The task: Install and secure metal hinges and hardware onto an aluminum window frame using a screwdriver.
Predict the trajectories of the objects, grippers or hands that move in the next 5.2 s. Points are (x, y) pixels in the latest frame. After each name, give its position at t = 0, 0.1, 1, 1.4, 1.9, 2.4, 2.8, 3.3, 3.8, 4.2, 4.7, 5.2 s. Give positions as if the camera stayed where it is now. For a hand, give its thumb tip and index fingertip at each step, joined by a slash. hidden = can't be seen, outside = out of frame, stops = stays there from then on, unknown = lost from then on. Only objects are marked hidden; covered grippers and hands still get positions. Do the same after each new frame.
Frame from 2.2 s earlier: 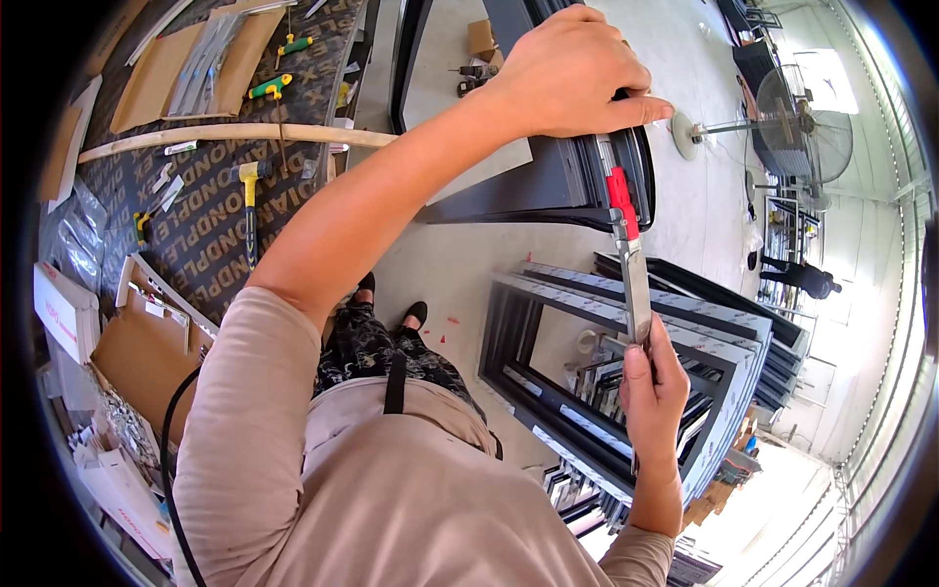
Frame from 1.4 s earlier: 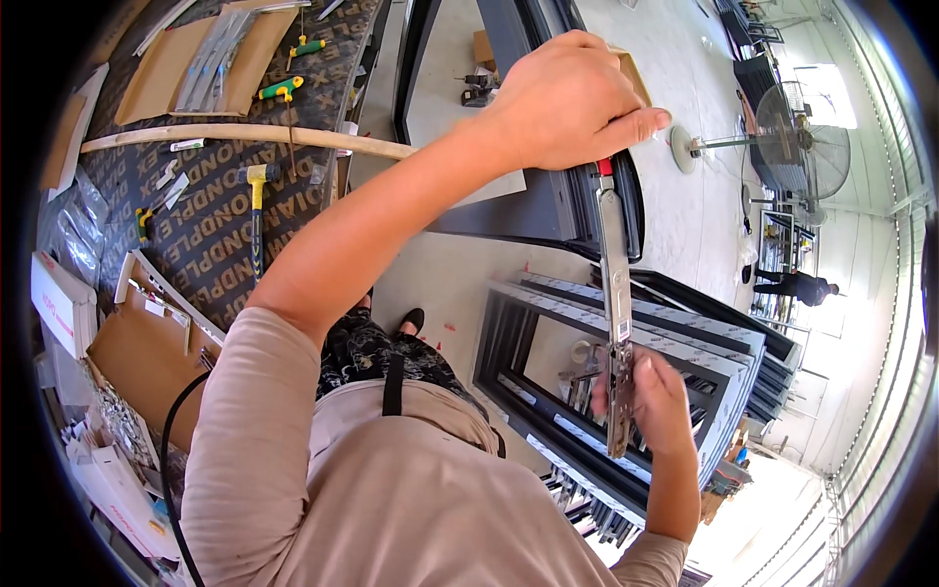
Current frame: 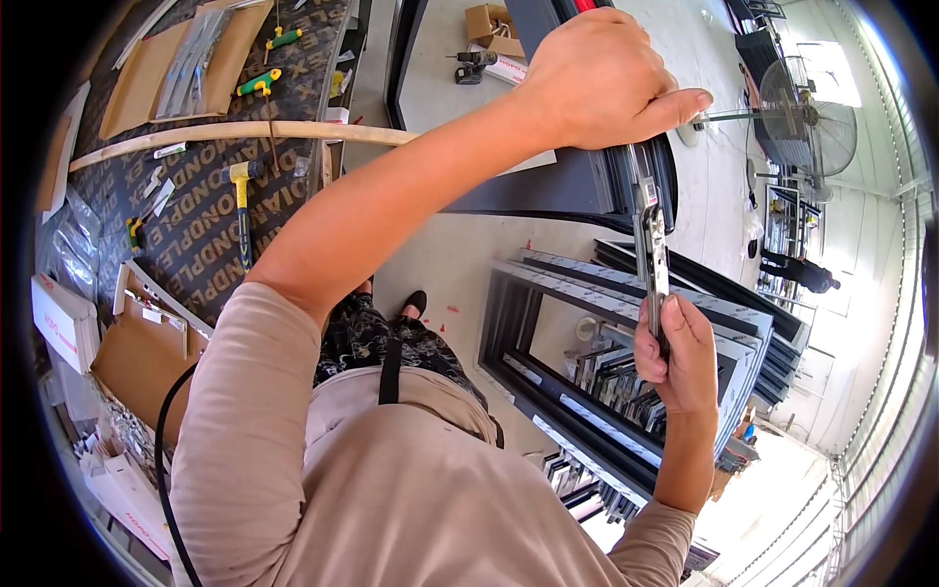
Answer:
dark gray aluminum window frame: (565, 169) (566, 170) (576, 221) (572, 219) (572, 199) (573, 183) (573, 182) (518, 12) outside (463, 11) (448, 39) (485, 53)
metal hinge with red clip: (640, 169) (641, 168) (660, 220) (661, 225) (653, 214) (650, 185) (647, 183) (613, 171) (581, 1) (528, 34) (510, 65) (525, 46)
green and yellow T-handle screwdriver: (285, 38) (285, 38) (285, 38) (285, 38) (285, 38) (285, 38) (285, 38) (285, 38) (285, 38) (285, 38) outside outside
left hand: (694, 104)/(639, 99) (700, 100)/(641, 99) (622, 212)/(690, 151) (622, 196)/(688, 149) (638, 165)/(669, 123) (680, 122)/(648, 114) (678, 126)/(647, 117) (647, 130)/(627, 121) (665, 136)/(650, 125) (322, 42)/(316, 25) (305, 49)/(304, 46) outside
right hand: (673, 294)/(644, 319) (675, 291)/(647, 316) (677, 275)/(645, 303) (681, 270)/(648, 298) (670, 265)/(637, 291) (672, 286)/(662, 253) (627, 276)/(665, 242) (588, 244)/(656, 197) (538, 202)/(576, 192) (474, 229)/(519, 215) (466, 242)/(490, 238) (477, 210)/(507, 210)

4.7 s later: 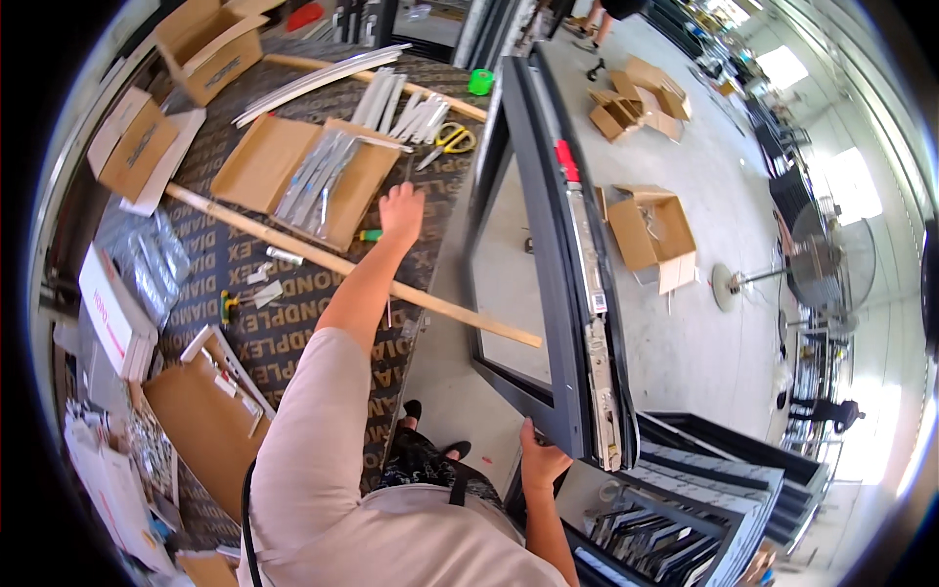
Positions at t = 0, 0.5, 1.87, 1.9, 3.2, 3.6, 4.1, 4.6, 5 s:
dark gray aluminum window frame: (550, 249) (575, 265) (736, 259) (736, 259) (741, 275) (736, 276) (726, 268) (731, 254) (735, 248)
metal hinge with red clip: (593, 279) (606, 261) (756, 280) (756, 280) (767, 268) (770, 279) (771, 271) (778, 259) (780, 251)
green and yellow T-handle screwdriver: (477, 178) (650, 159) (761, 264) (763, 264) (669, 410) (647, 393) (718, 301) (715, 287) (716, 282)
left hand: (417, 204)/(416, 200) (667, 183)/(686, 160) (764, 258)/(759, 261) (767, 260)/(762, 262) (743, 271)/(766, 263) (758, 274)/(766, 266) (766, 262)/(767, 252) (775, 246)/(774, 239) (778, 237)/(777, 232)
right hand: (534, 417)/(554, 417) (548, 393)/(570, 395) (741, 317)/(763, 312) (745, 303)/(771, 296) (670, 397)/(672, 406) (649, 379)/(653, 381) (724, 293)/(725, 292) (725, 275)/(719, 282) (726, 271)/(720, 280)

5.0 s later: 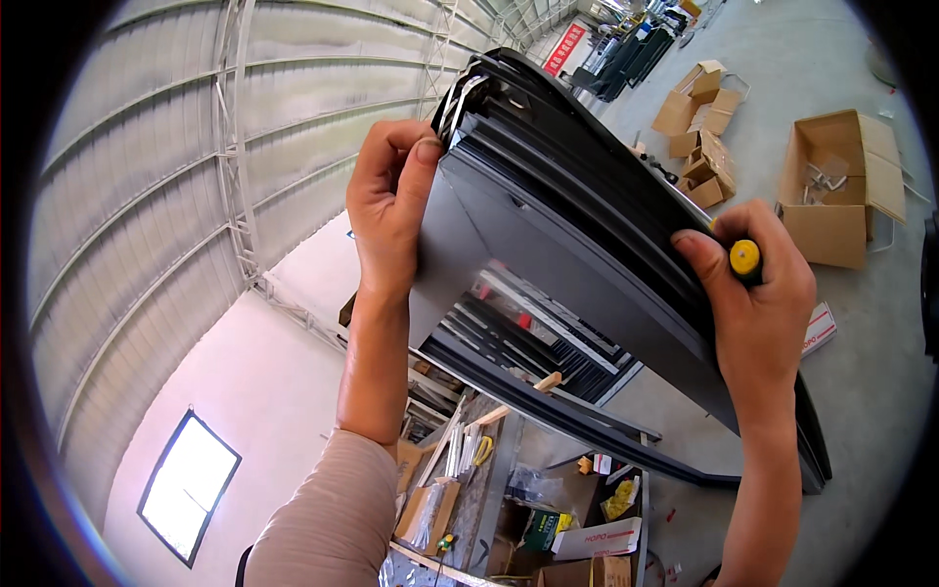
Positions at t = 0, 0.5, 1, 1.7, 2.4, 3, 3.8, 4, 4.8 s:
dark gray aluminum window frame: (543, 249) (545, 247) (544, 249) (556, 251) (563, 244) (618, 256) (528, 322) (567, 323) (520, 334)
metal hinge with red clip: (455, 106) (448, 103) (446, 99) (455, 104) (451, 121) (499, 129) (588, 242) (632, 230) (576, 239)
green and yellow T-handle screwdriver: (744, 258) (744, 254) (748, 257) (765, 262) (764, 258) (761, 257) (297, 203) (314, 228) (352, 252)
left hand: (429, 141)/(433, 142) (416, 145)/(424, 139) (410, 144)/(418, 139) (428, 141)/(438, 139) (419, 153)/(436, 141) (551, 242)/(499, 140) (729, 210)/(649, 102) (772, 125)/(675, 23) (382, 42)/outside
right hand: (678, 235)/(729, 248) (687, 231)/(724, 244) (689, 234)/(727, 248) (698, 237)/(737, 253) (698, 234)/(734, 248) (711, 244)/(747, 251) (300, 205)/(294, 189) (315, 239)/(312, 223) (351, 258)/(348, 246)

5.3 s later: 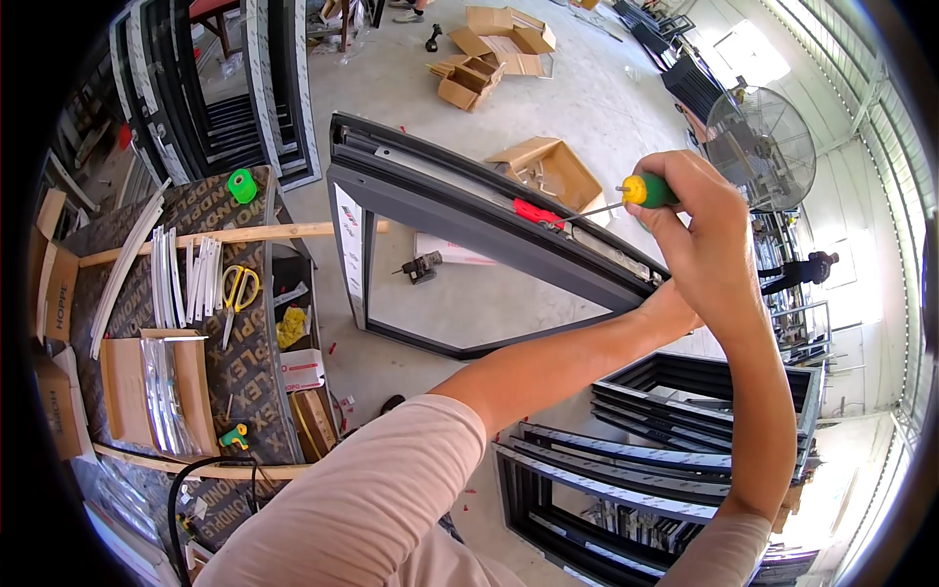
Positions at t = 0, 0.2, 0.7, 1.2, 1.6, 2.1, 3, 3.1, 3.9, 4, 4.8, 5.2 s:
dark gray aluminum window frame: (491, 235) (489, 233) (488, 236) (494, 240) (494, 252) (500, 248) (501, 249) (499, 251) (496, 257) (495, 258) (498, 273) (496, 268)
metal hinge with red clip: (602, 244) (600, 243) (599, 248) (601, 253) (590, 261) (585, 254) (594, 258) (596, 257) (596, 271) (595, 272) (603, 286) (602, 283)
green and yellow T-handle screwdriver: (640, 191) (631, 184) (603, 184) (637, 176) (615, 164) (629, 179) (637, 187) (646, 188) (642, 205) (639, 206) (649, 237) (630, 231)
left hand: (706, 294)/(737, 280) (696, 291)/(716, 280) (694, 308)/(693, 304) (688, 322)/(693, 313) (693, 321)/(717, 307) (679, 319)/(687, 313) (680, 325)/(684, 319) (680, 323)/(684, 319) (685, 336)/(688, 329) (686, 338)/(689, 330) (692, 348)/(690, 341) (689, 345)/(690, 336)
right hand: (646, 206)/(648, 179) (643, 198)/(642, 169) (622, 196)/(601, 159) (637, 192)/(620, 99) (624, 195)/(660, 193) (643, 201)/(639, 160) (661, 184)/(637, 174) (671, 184)/(647, 162) (682, 236)/(648, 176) (678, 223)/(643, 168) (681, 246)/(646, 196) (665, 263)/(634, 204)

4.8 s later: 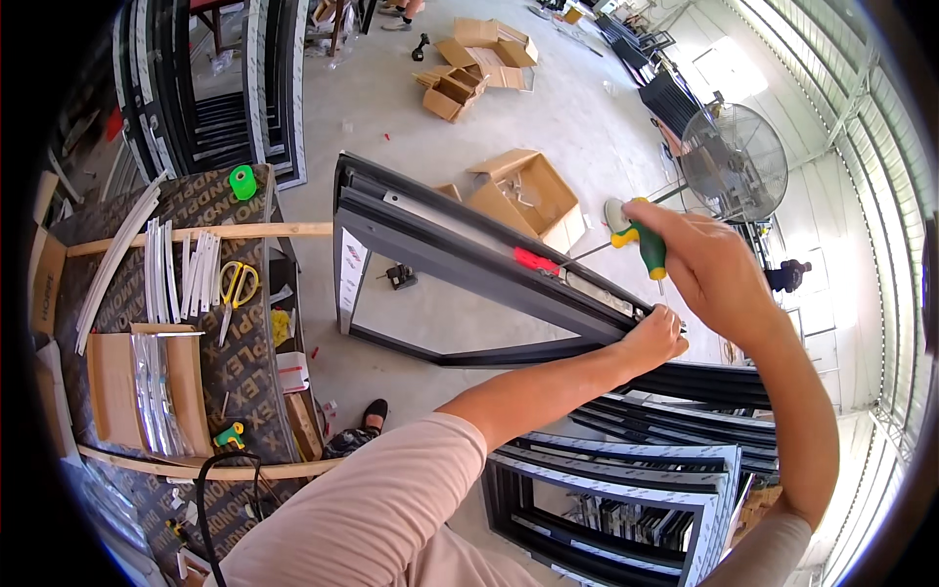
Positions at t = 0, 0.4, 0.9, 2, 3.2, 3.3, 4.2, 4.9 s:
dark gray aluminum window frame: (491, 276) (490, 272) (491, 276) (487, 276) (512, 287) (529, 303) (494, 316) (490, 322)
metal hinge with red clip: (590, 288) (589, 285) (592, 288) (587, 290) (608, 339) stops
green and yellow T-handle screwdriver: (640, 239) (624, 235) (643, 241) (634, 223) (612, 238) (617, 236) (688, 299) (649, 313)
left hand: (671, 344)/(669, 338) (668, 341)/(669, 333) (669, 343)/(668, 337) (674, 341)/(672, 333) (529, 358)/(531, 348) (530, 300)/(530, 289) (529, 284)/(509, 280) (525, 285)/(514, 274)
right hand: (665, 247)/(638, 207) (652, 261)/(628, 212) (644, 205)/(626, 203) (621, 226)/(606, 195) (614, 188)/(595, 189) (612, 191)/(595, 193) (665, 305)/(667, 287) (626, 321)/(634, 306)

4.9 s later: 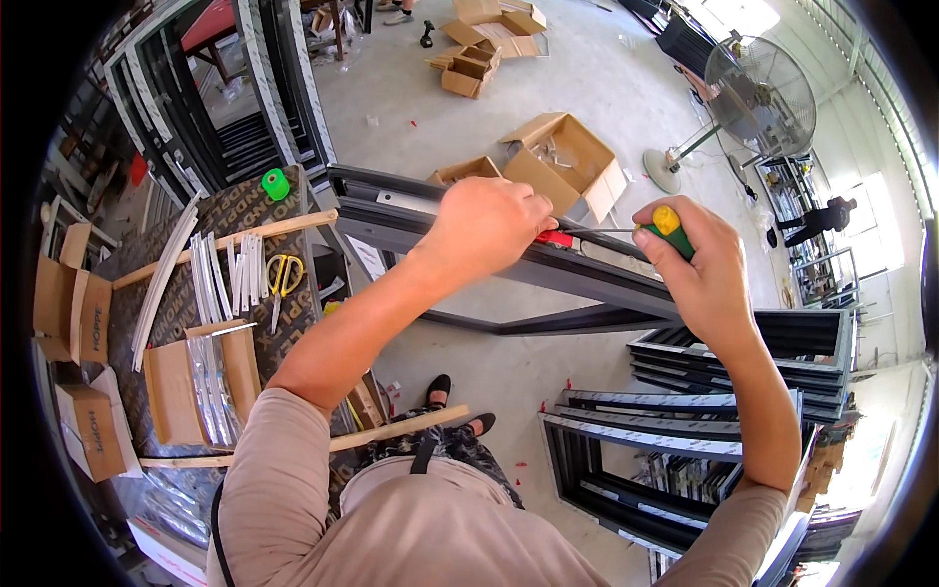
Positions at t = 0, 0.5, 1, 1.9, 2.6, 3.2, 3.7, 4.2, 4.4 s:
dark gray aluminum window frame: (521, 267) (520, 268) (518, 269) (531, 242) (525, 252) (538, 260) (534, 258) (533, 260) (534, 267)
green and yellow T-handle screwdriver: (668, 227) (684, 232) (665, 236) (622, 138) (627, 172) (632, 167) (628, 175) (627, 192) (644, 214)
left hand: (546, 223)/(534, 214) (548, 223)/(535, 217) (546, 221)/(533, 215) (572, 187)/(566, 182) (582, 205)/(578, 200) (569, 210)/(568, 207) (568, 209)/(567, 208) (567, 209)/(565, 210) (568, 220)/(569, 216)
right hand: (644, 238)/(652, 223) (652, 239)/(659, 223) (644, 241)/(649, 222) (632, 142)/(615, 110) (647, 174)/(644, 150) (631, 164)/(638, 150) (656, 172)/(630, 143) (667, 176)/(630, 149) (656, 191)/(620, 164)

